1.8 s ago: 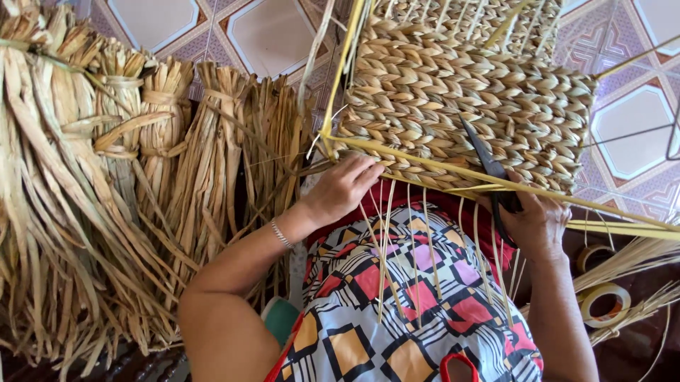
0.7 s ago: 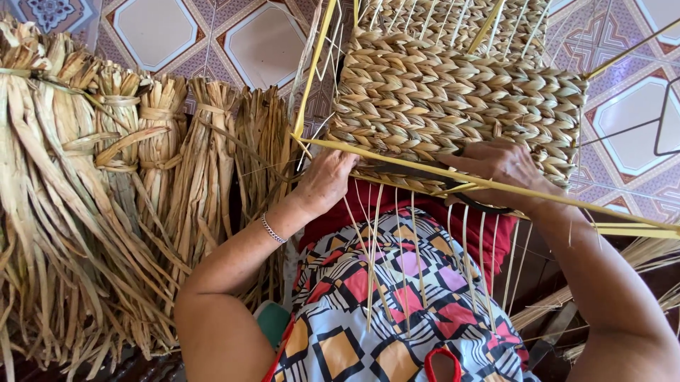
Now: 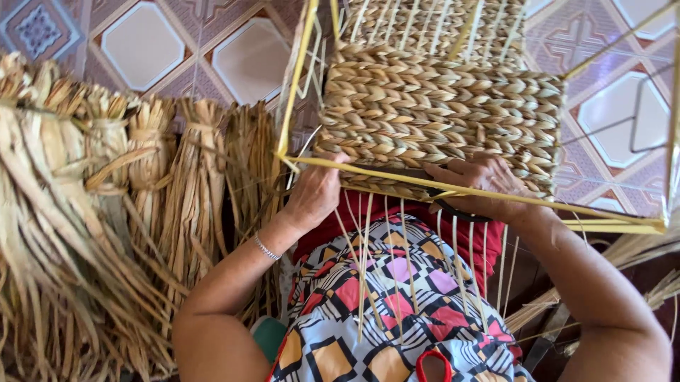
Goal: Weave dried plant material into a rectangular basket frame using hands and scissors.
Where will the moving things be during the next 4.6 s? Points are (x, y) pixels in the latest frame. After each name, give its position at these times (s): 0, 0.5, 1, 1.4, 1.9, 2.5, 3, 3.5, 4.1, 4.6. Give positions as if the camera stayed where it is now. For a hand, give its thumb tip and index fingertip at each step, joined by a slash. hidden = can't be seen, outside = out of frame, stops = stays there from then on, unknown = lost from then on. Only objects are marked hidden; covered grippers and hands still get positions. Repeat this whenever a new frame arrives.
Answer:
yellow wire-frame basket with woven plant fibre: (444, 111) (444, 111) (447, 94) (451, 75) (461, 34) (463, 32) (449, 18) outside outside outside
black scissors: (420, 178) (537, 273) (667, 309) (576, 247) (567, 237) (641, 243) outside stops
left hand: (341, 167)/(346, 164) (385, 208)/(402, 168) (384, 176)/(410, 159) (382, 160)/(421, 144) (403, 110)/(439, 97) (393, 112)/(432, 111) (395, 99)/(427, 93) (414, 76)/(437, 71) (417, 83)/(431, 66) (436, 81)/(449, 65)
right hand: (436, 205)/(428, 168) (502, 296)/(517, 253) (620, 325)/(608, 295) (513, 241)/(539, 243) (509, 244)/(534, 237) (569, 176)/(555, 168) (554, 105)/(547, 92) (564, 74)/(556, 66) (610, 58)/(573, 69) (630, 41)/(584, 69)

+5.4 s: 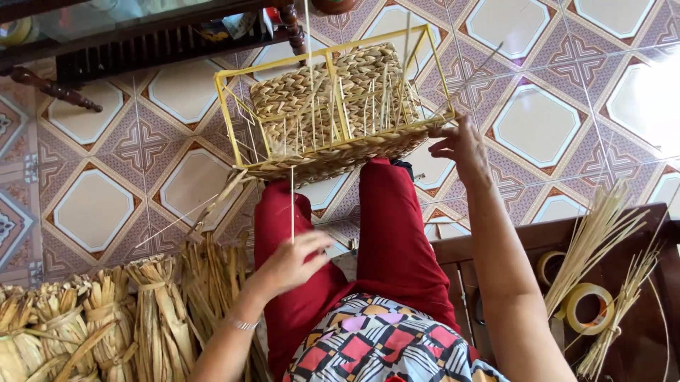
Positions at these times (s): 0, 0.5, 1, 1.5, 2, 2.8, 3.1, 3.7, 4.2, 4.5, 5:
yellow wire-frame basket with woven plant fibre: (338, 108) (333, 132) (332, 132) (338, 129) (341, 130) (337, 129) (336, 126) (334, 129) (328, 128) stops
left hand: (328, 258)/(332, 242) (425, 192)/(418, 116) (429, 153)/(423, 142) (414, 145)/(409, 145) (392, 181)/(393, 178) (384, 178)/(385, 177) (389, 160)/(405, 146) (394, 162)/(391, 160) (379, 163)/(380, 161) (368, 129)/(364, 117) (366, 80)/(366, 81)
right hand: (469, 113)/(444, 115) (445, 148)/(453, 125) (431, 150)/(431, 126) (404, 169)/(416, 146) (411, 184)/(411, 180) (407, 170)/(414, 174) (405, 166)/(411, 171) (403, 165)/(411, 171) (451, 139)/(447, 126) (440, 152)/(437, 138) (423, 170)/(433, 132)

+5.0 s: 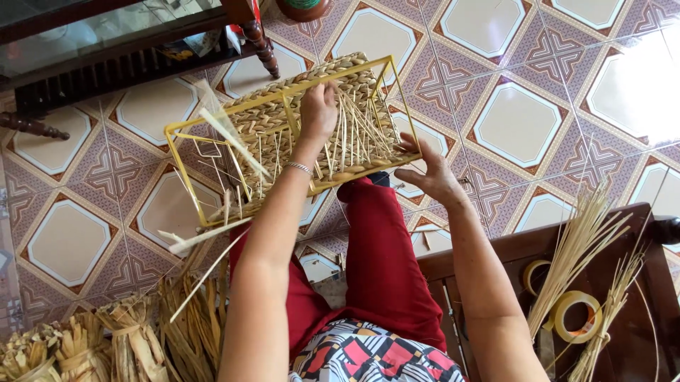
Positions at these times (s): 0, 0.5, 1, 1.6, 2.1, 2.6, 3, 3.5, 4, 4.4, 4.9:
yellow wire-frame basket with woven plant fibre: (292, 138) (301, 131) (301, 121) (296, 126) (293, 135) (302, 130) (292, 132) (293, 142) (270, 150) (273, 148) (285, 144)
left hand: (330, 84)/(331, 85) (312, 121)/(325, 91) (318, 167)/(321, 145) (340, 158)/(326, 148) (333, 148)/(324, 144) (266, 213)/(254, 209) (283, 196)/(278, 181) (273, 185)/(269, 166) (283, 183)/(266, 167) (234, 157)/(240, 154) (239, 194)/(242, 195)
right hand: (395, 174)/(401, 134) (405, 160)/(410, 125) (445, 127)/(441, 123) (372, 173)/(372, 161) (341, 176)/(336, 163) (337, 162)/(339, 152) (340, 160)/(340, 158) (285, 171)/(282, 135) (264, 183)/(254, 150) (269, 179)/(264, 164) (270, 190)/(269, 186)

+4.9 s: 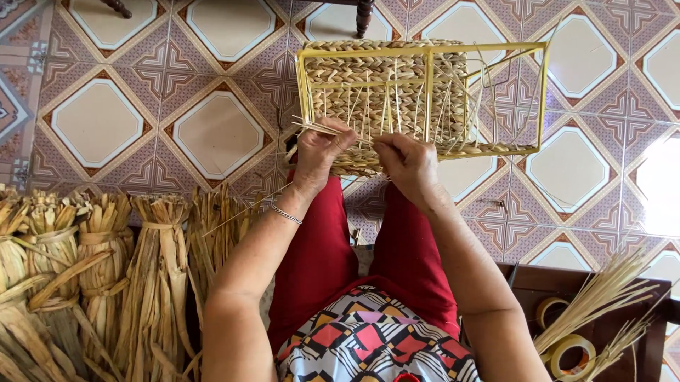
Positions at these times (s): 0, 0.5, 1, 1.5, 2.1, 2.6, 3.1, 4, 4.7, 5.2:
left hand: (350, 135)/(348, 138) (347, 139)/(332, 103) (370, 173)/(361, 149) (354, 168)/(361, 163) (366, 147)/(389, 135) (377, 152)/(376, 152) (359, 134)/(362, 138) (344, 121)/(337, 117) (338, 112)/(338, 113) (338, 115)/(341, 109)
right hand: (378, 144)/(377, 139) (385, 168)/(383, 165) (383, 172)/(384, 170) (384, 165)/(393, 170) (388, 163)/(396, 172) (388, 159)/(400, 167) (414, 156)/(425, 127) (403, 154)/(411, 143) (411, 145)/(415, 146) (428, 143)/(443, 119)

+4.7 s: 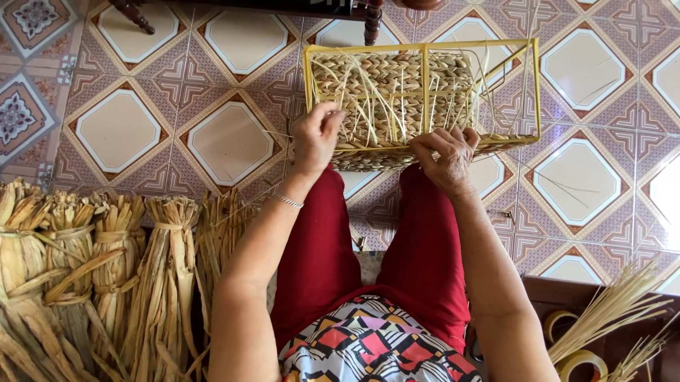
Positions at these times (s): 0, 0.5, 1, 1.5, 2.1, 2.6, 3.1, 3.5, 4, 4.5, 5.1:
yellow wire-frame basket with woven plant fibre: (420, 104) (423, 99) (421, 101) (413, 101) (406, 97) (409, 103) (411, 102) (410, 119) (403, 119) (410, 117) (412, 116)
black scissors: (517, 292) (517, 292) (517, 292) (517, 292) (517, 292) (517, 292) (517, 292) (502, 315) (518, 291) (483, 206) (477, 201)
left hand: (341, 112)/(341, 113) (340, 113)/(344, 109) (369, 143)/(357, 108) (375, 140)/(384, 128) (349, 149)/(350, 140) (363, 137)/(362, 136) (359, 133)/(356, 132) (361, 132)/(356, 131) (350, 138)/(343, 134) (355, 143)/(349, 139) (356, 143)/(349, 140)
right hand: (412, 144)/(416, 144) (428, 141)/(442, 116) (419, 126)/(418, 124) (392, 139)/(390, 136) (484, 122)/(488, 112) (515, 130)/(524, 120) (550, 185)/(550, 180) (481, 337)/(496, 332) (496, 291)/(502, 285) (481, 200)/(453, 198) (460, 192)/(444, 196)

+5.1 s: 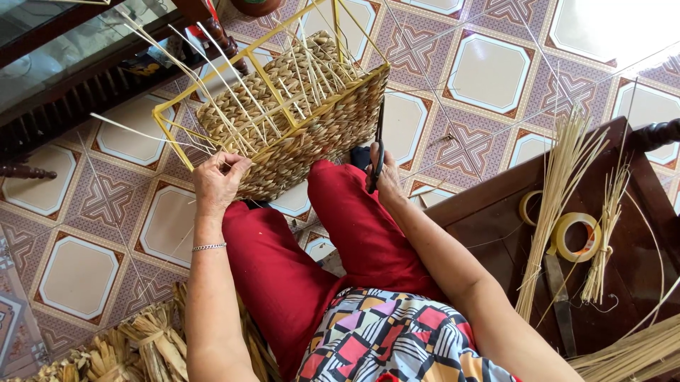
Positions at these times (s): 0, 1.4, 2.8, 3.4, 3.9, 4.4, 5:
yellow wire-frame basket with woven plant fibre: (282, 106) (283, 106) (264, 117) (264, 119) (262, 115) (251, 128) (277, 117)
black scissors: (378, 149) (380, 144) (348, 140) (338, 146) (331, 149) (348, 155) (452, 208)
left hand: (248, 160)/(242, 161) (248, 159)/(243, 159) (298, 186)/(301, 181) (299, 161)/(302, 162) (294, 164)/(303, 162) (199, 208)/(178, 208) (212, 179)/(211, 191)
right hand: (375, 144)/(370, 155) (384, 144)/(372, 152) (392, 131)/(384, 125) (377, 137)/(371, 130) (374, 139)/(376, 134) (404, 151)/(382, 130) (463, 231)/(476, 203)

